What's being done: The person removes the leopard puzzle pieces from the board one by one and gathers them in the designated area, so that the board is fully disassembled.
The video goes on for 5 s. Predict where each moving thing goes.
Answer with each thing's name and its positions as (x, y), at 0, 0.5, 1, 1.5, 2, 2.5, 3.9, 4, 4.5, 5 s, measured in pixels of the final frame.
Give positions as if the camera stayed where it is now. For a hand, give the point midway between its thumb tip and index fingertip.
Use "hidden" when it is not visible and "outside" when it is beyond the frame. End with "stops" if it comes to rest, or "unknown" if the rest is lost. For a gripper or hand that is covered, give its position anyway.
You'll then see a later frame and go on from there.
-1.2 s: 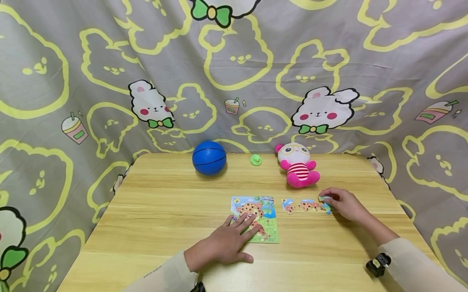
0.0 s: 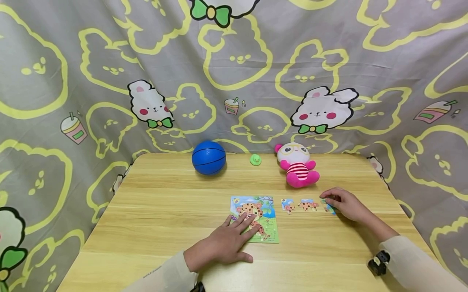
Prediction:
right hand: (325, 199) (325, 199) (326, 199) (325, 198) (324, 197) (319, 198) (273, 208) (269, 209) (252, 213) (242, 216)

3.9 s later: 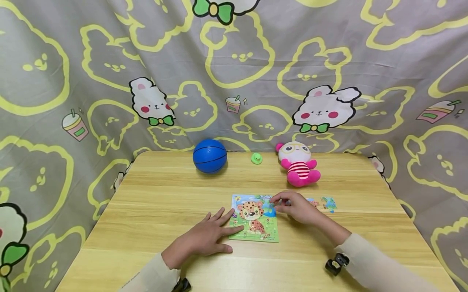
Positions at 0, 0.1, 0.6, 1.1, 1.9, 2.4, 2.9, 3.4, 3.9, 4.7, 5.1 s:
right hand: (274, 207) (270, 207) (253, 212) (243, 215) (242, 216) (243, 217) (244, 215) (242, 212) (243, 212) (244, 209) (244, 208)

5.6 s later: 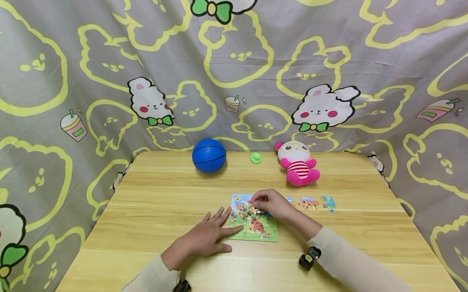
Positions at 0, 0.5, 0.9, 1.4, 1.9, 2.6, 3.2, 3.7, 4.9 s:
puzzle piece with flowers and leopard cheek: (247, 212) (258, 213) (270, 214) (282, 219) (290, 222) stops
right hand: (252, 205) (262, 206) (271, 210) (284, 213) (292, 217) (293, 222) (294, 222) (295, 222) (289, 219)

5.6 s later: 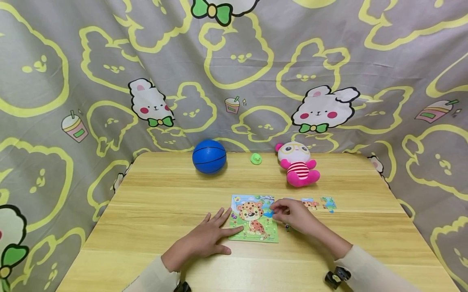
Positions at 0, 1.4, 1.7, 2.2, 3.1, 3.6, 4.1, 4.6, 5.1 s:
leopard face puzzle piece: (253, 216) (253, 216) (253, 216) (253, 216) (253, 216) (253, 215) (255, 216) (264, 217) (278, 220)
right hand: (272, 215) (256, 217) (253, 216) (253, 216) (253, 211) (254, 209) (256, 207) (265, 207) (277, 210)

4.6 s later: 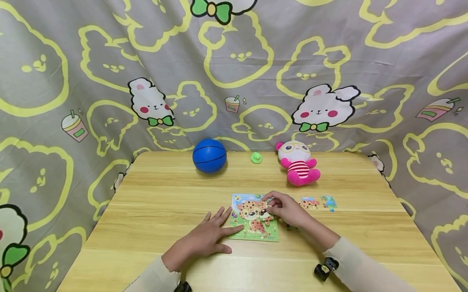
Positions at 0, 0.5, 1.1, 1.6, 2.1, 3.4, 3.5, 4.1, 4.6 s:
leopard face puzzle piece: (265, 216) (278, 219) (298, 222) (310, 224) (316, 225) stops
right hand: (265, 206) (277, 209) (298, 213) (311, 216) (317, 217) stops

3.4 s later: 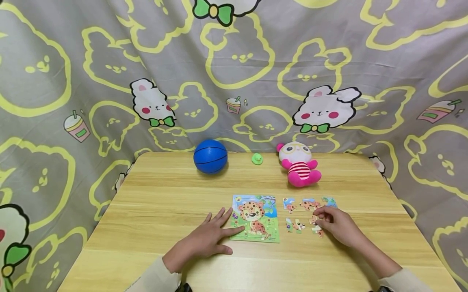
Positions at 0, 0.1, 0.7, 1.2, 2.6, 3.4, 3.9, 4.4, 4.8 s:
right hand: (317, 221) (317, 221) (318, 220) (316, 218) (280, 215) (267, 217) stops

